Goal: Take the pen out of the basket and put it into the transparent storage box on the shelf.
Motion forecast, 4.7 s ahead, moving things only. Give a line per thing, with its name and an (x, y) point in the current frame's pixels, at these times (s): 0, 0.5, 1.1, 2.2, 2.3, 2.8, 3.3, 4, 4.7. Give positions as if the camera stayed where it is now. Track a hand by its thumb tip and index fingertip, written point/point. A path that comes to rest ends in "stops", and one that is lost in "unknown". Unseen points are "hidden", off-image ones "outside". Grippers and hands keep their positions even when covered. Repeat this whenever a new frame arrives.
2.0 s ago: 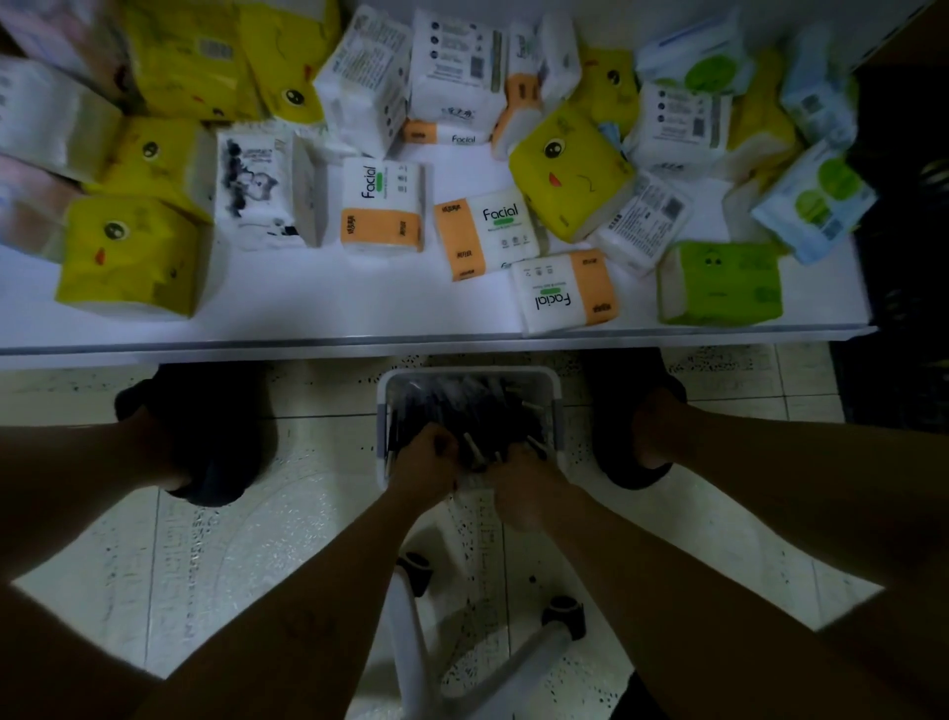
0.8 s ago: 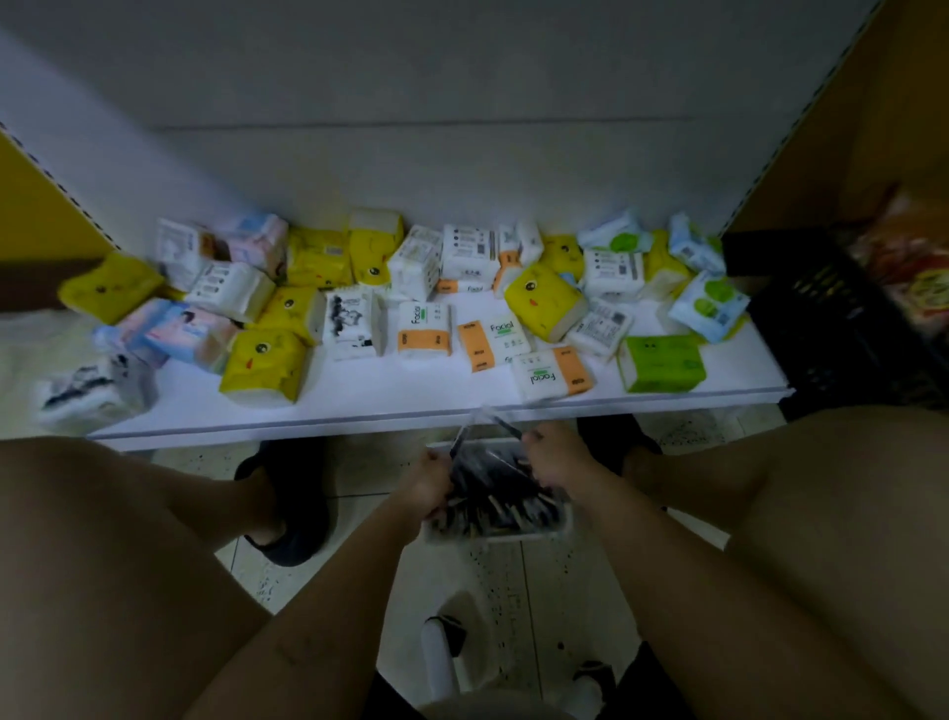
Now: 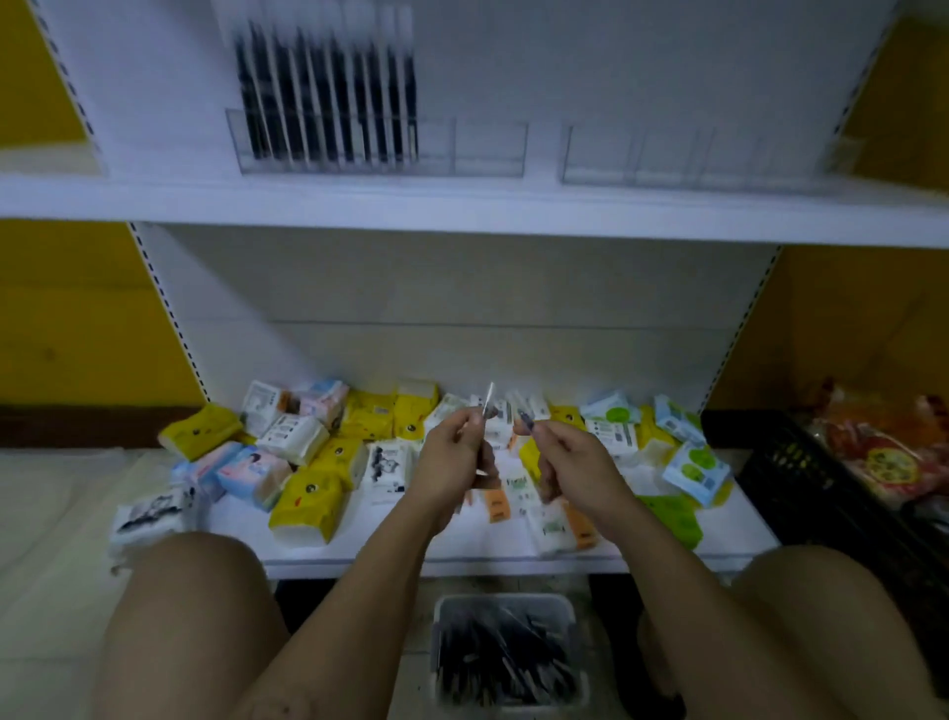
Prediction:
black pen with clear cap: (483, 423) (467, 261) (431, 94) (392, 33) (396, 56) (394, 77) (392, 74) (392, 74) hidden
black pen with clear cap: (529, 428) (536, 271) (497, 172) (410, 120) (408, 132) (411, 132) (411, 121) stops
left hand: (479, 413)/(497, 418) (470, 247)/(479, 266) (449, 22)/outside outside outside (405, 20)/(394, 2) (392, 21)/outside (431, 193)/(421, 148) (495, 506)/(487, 476)
right hand: (537, 425)/(516, 436) (529, 249)/(514, 249) (494, 66)/(476, 28) (408, 23)/outside (403, 61)/outside (418, 69)/outside (418, 93)/outside (461, 177)/(455, 122) (519, 516)/(521, 488)

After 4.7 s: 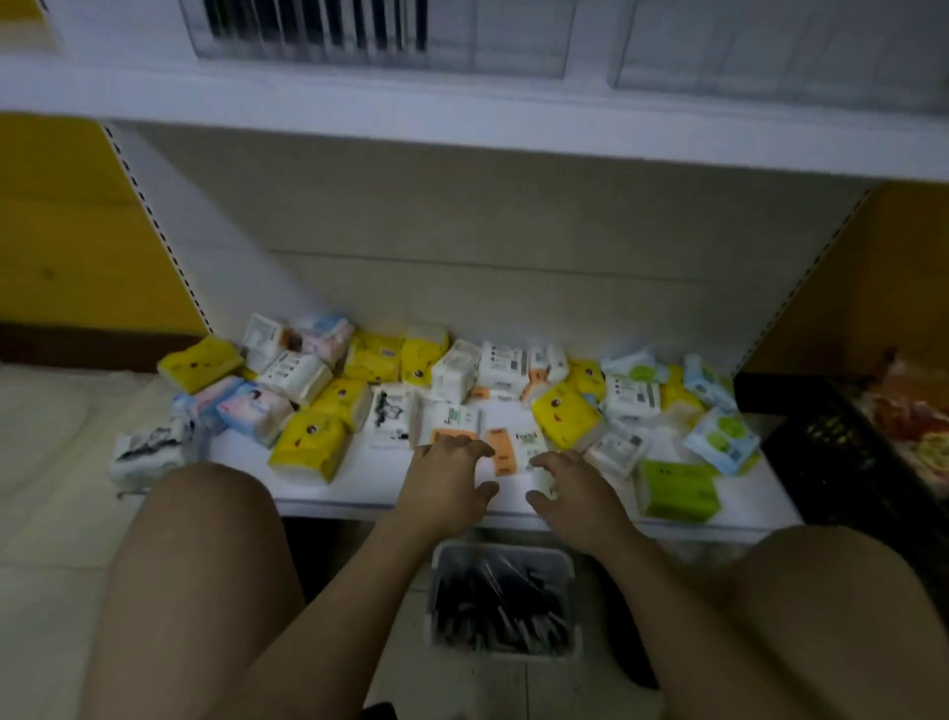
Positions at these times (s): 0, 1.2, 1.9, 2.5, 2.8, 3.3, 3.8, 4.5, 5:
black pen with clear cap: hidden hidden hidden (472, 616) (469, 581) (478, 555) (481, 466) (494, 290) (491, 19)
black pen with clear cap: hidden hidden hidden (512, 627) (513, 587) (526, 557) (529, 462) (543, 253) (617, 68)
left hand: (499, 479)/(494, 445) (479, 602)/(477, 614) (472, 603)/(477, 612) (472, 613)/(482, 611) (465, 580)/(476, 589) (471, 552)/(483, 562) (476, 458)/(496, 471) (503, 233)/(522, 174) outside
right hand: (525, 491)/(530, 459) (533, 628)/(534, 628) (521, 645)/(519, 642) (515, 636)/(518, 643) (517, 579)/(521, 578) (539, 581)/(530, 587) (529, 474)/(515, 470) (534, 239)/(527, 249) outside

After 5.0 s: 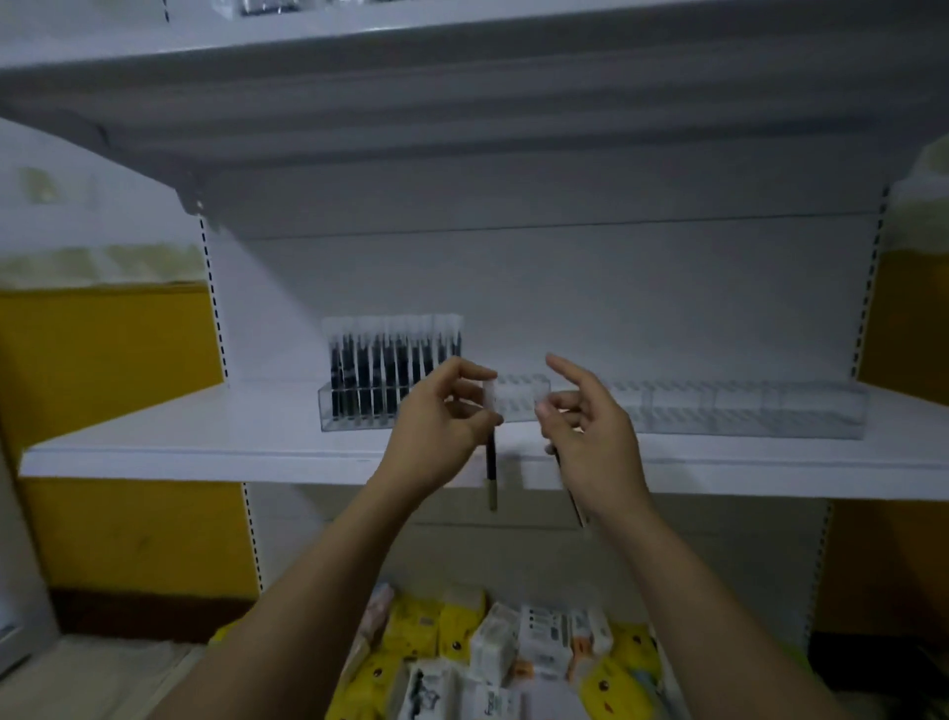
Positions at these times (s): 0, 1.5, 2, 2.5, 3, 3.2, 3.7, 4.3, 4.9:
black pen with clear cap: (491, 445) (469, 346) (467, 357) (466, 361) (466, 361) (466, 361) (466, 361) hidden hidden
black pen with clear cap: (564, 468) (479, 360) stops
left hand: (501, 411)/(497, 378) (477, 308)/(478, 301) (465, 315)/(467, 311) (461, 322)/(456, 296) (482, 443)/(482, 406) (504, 518)/(502, 481) (547, 712)/(534, 660) outside outside
right hand: (542, 397)/(545, 354) (478, 323)/(470, 312) (481, 345)/(471, 301) (483, 355)/(480, 307) (497, 445)/(496, 394) (522, 518)/(518, 470) outside/(562, 661) outside outside

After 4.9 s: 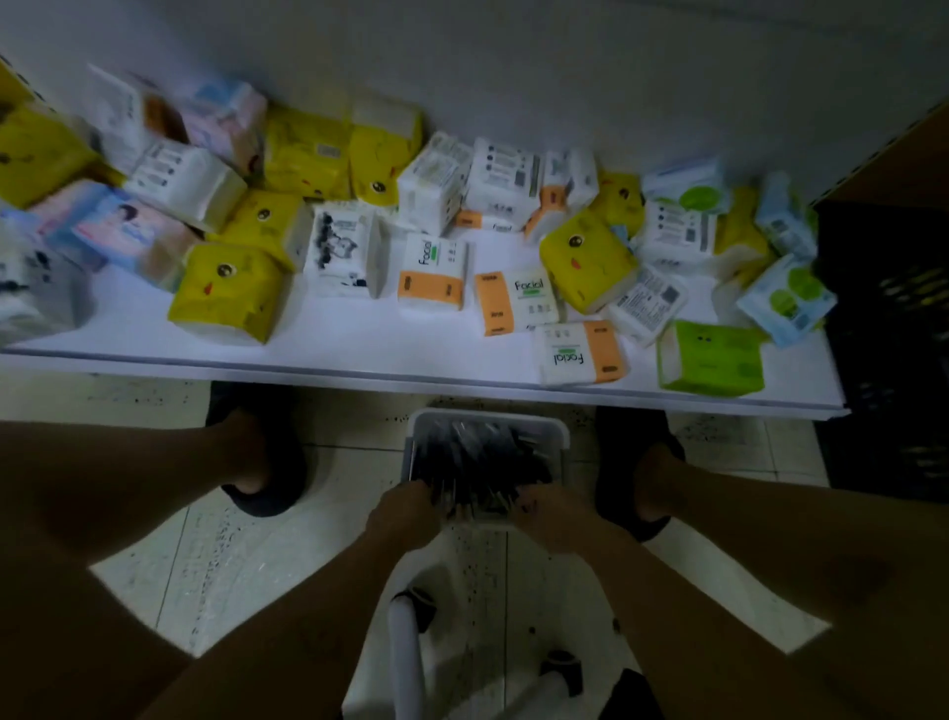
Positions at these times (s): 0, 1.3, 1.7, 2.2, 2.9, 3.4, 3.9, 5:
black pen with clear cap: hidden hidden (448, 471) (460, 467) (467, 382) outside hidden hidden
black pen with clear cap: hidden hidden (485, 487) (492, 475) (545, 390) (654, 41) hidden hidden
left hand: (434, 512)/(427, 515) (451, 508)/(457, 483) (449, 480)/(448, 494) (450, 478)/(458, 493) (480, 372)/(485, 391) outside unknown
right hand: (517, 509)/(522, 520) (483, 498)/(480, 515) (484, 488)/(498, 490) (508, 490)/(504, 499) (528, 394)/(525, 401) outside unknown

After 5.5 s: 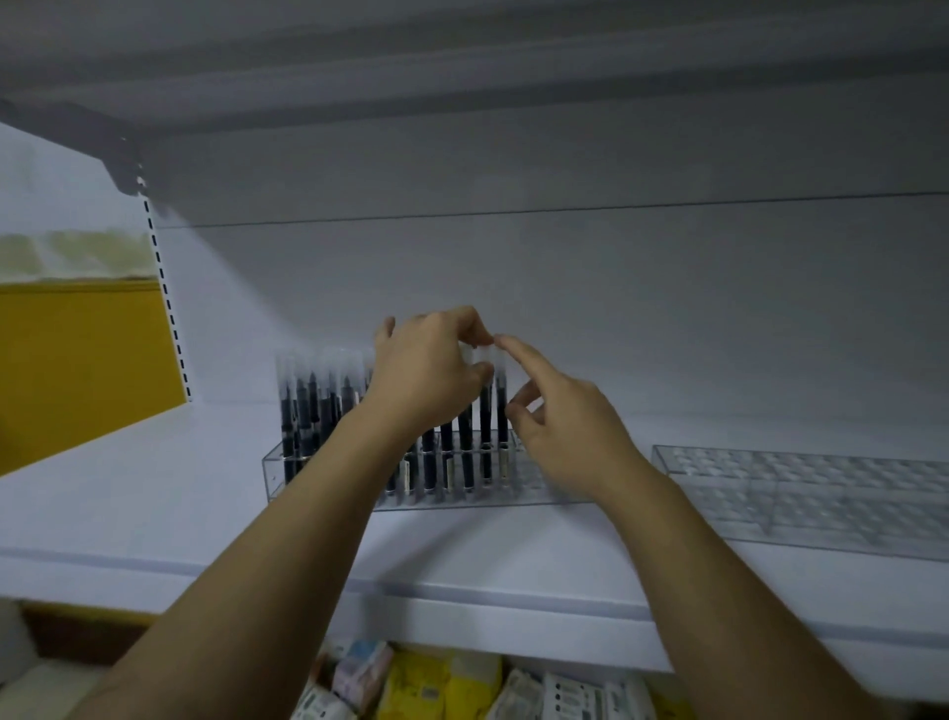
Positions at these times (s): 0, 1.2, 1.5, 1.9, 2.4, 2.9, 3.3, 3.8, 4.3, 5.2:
black pen with clear cap: (485, 416) (483, 449) (483, 449) hidden hidden hidden hidden hidden hidden hidden
black pen with clear cap: (501, 413) (502, 435) stops
left hand: (498, 355)/(486, 335) (581, 713)/(579, 636) outside outside outside outside outside outside outside outside
right hand: (507, 403)/(496, 330) (598, 683)/(601, 584) outside outside outside outside outside outside outside outside

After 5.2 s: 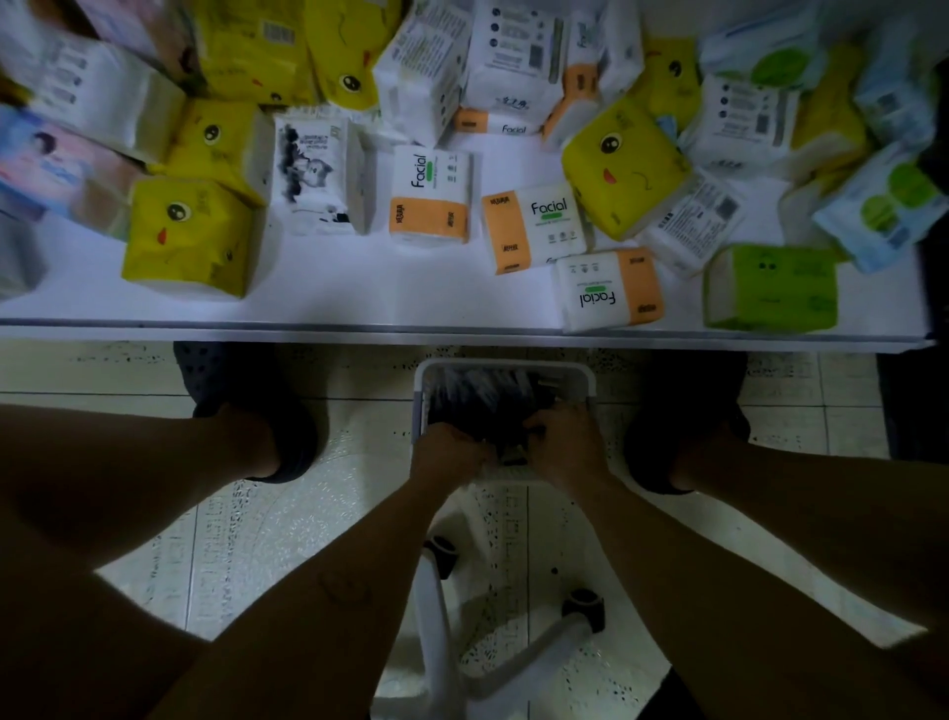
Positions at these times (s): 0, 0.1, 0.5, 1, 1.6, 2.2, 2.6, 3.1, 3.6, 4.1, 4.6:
black pen with clear cap: hidden hidden (468, 435) (483, 406) (520, 322) hidden hidden hidden hidden hidden hidden
black pen with clear cap: hidden hidden (522, 415) (533, 400) (611, 343) hidden hidden hidden hidden hidden hidden
left hand: (483, 446)/(478, 454) (478, 444)/(469, 454) (464, 444)/(473, 455) (477, 426)/(488, 423) (515, 349)/(534, 352) unknown
right hand: (534, 429)/(524, 419) (531, 427)/(521, 423) (524, 431)/(525, 415) (529, 407)/(528, 425) (599, 348)/(571, 348) unknown

